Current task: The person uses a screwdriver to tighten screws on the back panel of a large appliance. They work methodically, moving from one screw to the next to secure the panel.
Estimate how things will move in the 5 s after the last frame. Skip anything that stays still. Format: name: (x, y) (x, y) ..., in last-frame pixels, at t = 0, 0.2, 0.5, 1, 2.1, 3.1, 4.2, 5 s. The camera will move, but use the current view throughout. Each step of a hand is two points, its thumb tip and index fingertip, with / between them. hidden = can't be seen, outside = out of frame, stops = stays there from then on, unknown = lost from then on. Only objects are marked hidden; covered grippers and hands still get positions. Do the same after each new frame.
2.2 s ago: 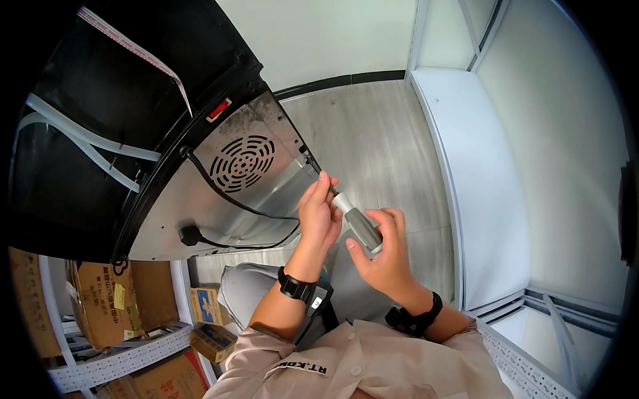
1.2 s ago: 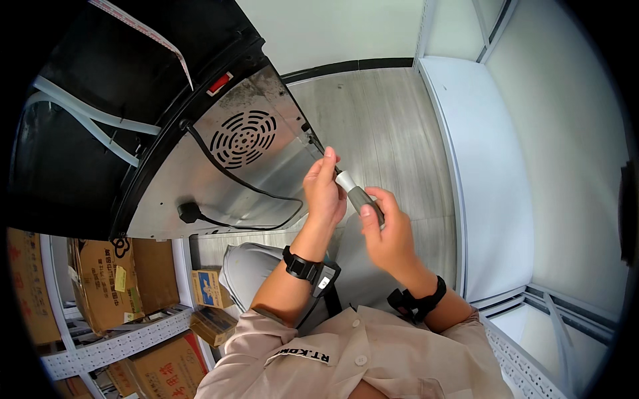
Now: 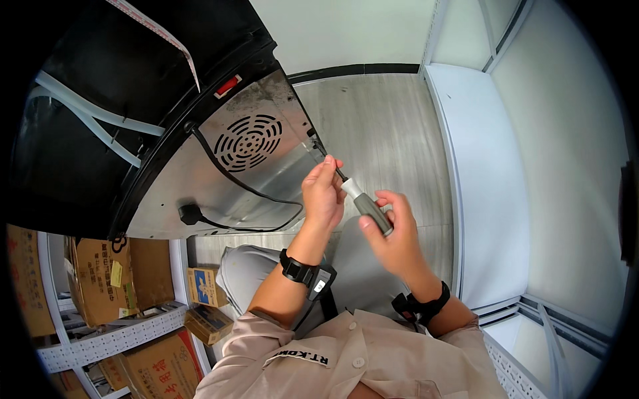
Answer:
screwdriver with grey and white handle: (353, 190) (351, 189) (347, 189) (354, 188) (357, 187) (379, 203) (376, 209) (389, 239)
left hand: (328, 156)/(339, 166) (327, 154)/(336, 166) (326, 151)/(333, 165) (307, 145)/(321, 145) (316, 145)/(329, 141) (328, 154)/(343, 149) (358, 185)/(388, 205) (322, 163)/(354, 177)
right hand: (373, 210)/(375, 196) (364, 222)/(372, 199) (360, 219)/(364, 198) (381, 201)/(365, 196) (379, 198)/(368, 193) (397, 225)/(393, 210) (374, 230)/(383, 209) (399, 257)/(401, 239)

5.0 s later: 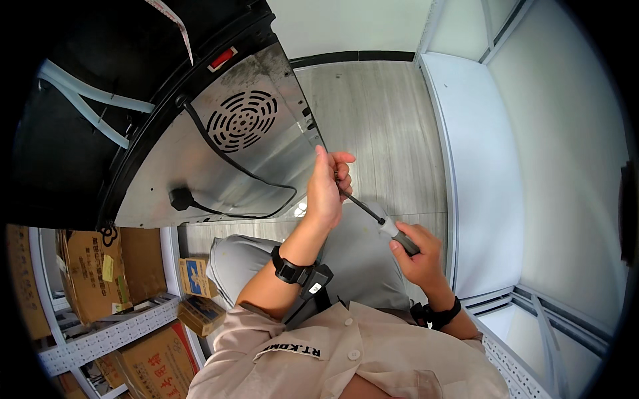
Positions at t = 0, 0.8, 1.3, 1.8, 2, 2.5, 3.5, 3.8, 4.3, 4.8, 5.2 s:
screwdriver with grey and white handle: (386, 225) (376, 223) (369, 222) (369, 219) (371, 211) (366, 201) (353, 175) stops
left hand: (319, 146)/(351, 161) (319, 152)/(337, 159) (300, 151)/(320, 161) (312, 152)/(332, 164) (316, 150)/(336, 163) (313, 141)/(330, 154) (306, 120)/(320, 122) (306, 118)/(320, 119) (307, 119)/(320, 117) (304, 112)/(319, 112) (303, 112)/(317, 112)
right hand: (396, 243)/(399, 226) (385, 242)/(390, 222) (375, 242)/(381, 224) (373, 239)/(379, 222) (372, 233)/(378, 215) (368, 222)/(375, 204) (358, 199)/(368, 176) (359, 199)/(367, 176) (357, 197)/(366, 173) (362, 202)/(370, 175) (362, 204)/(370, 177)

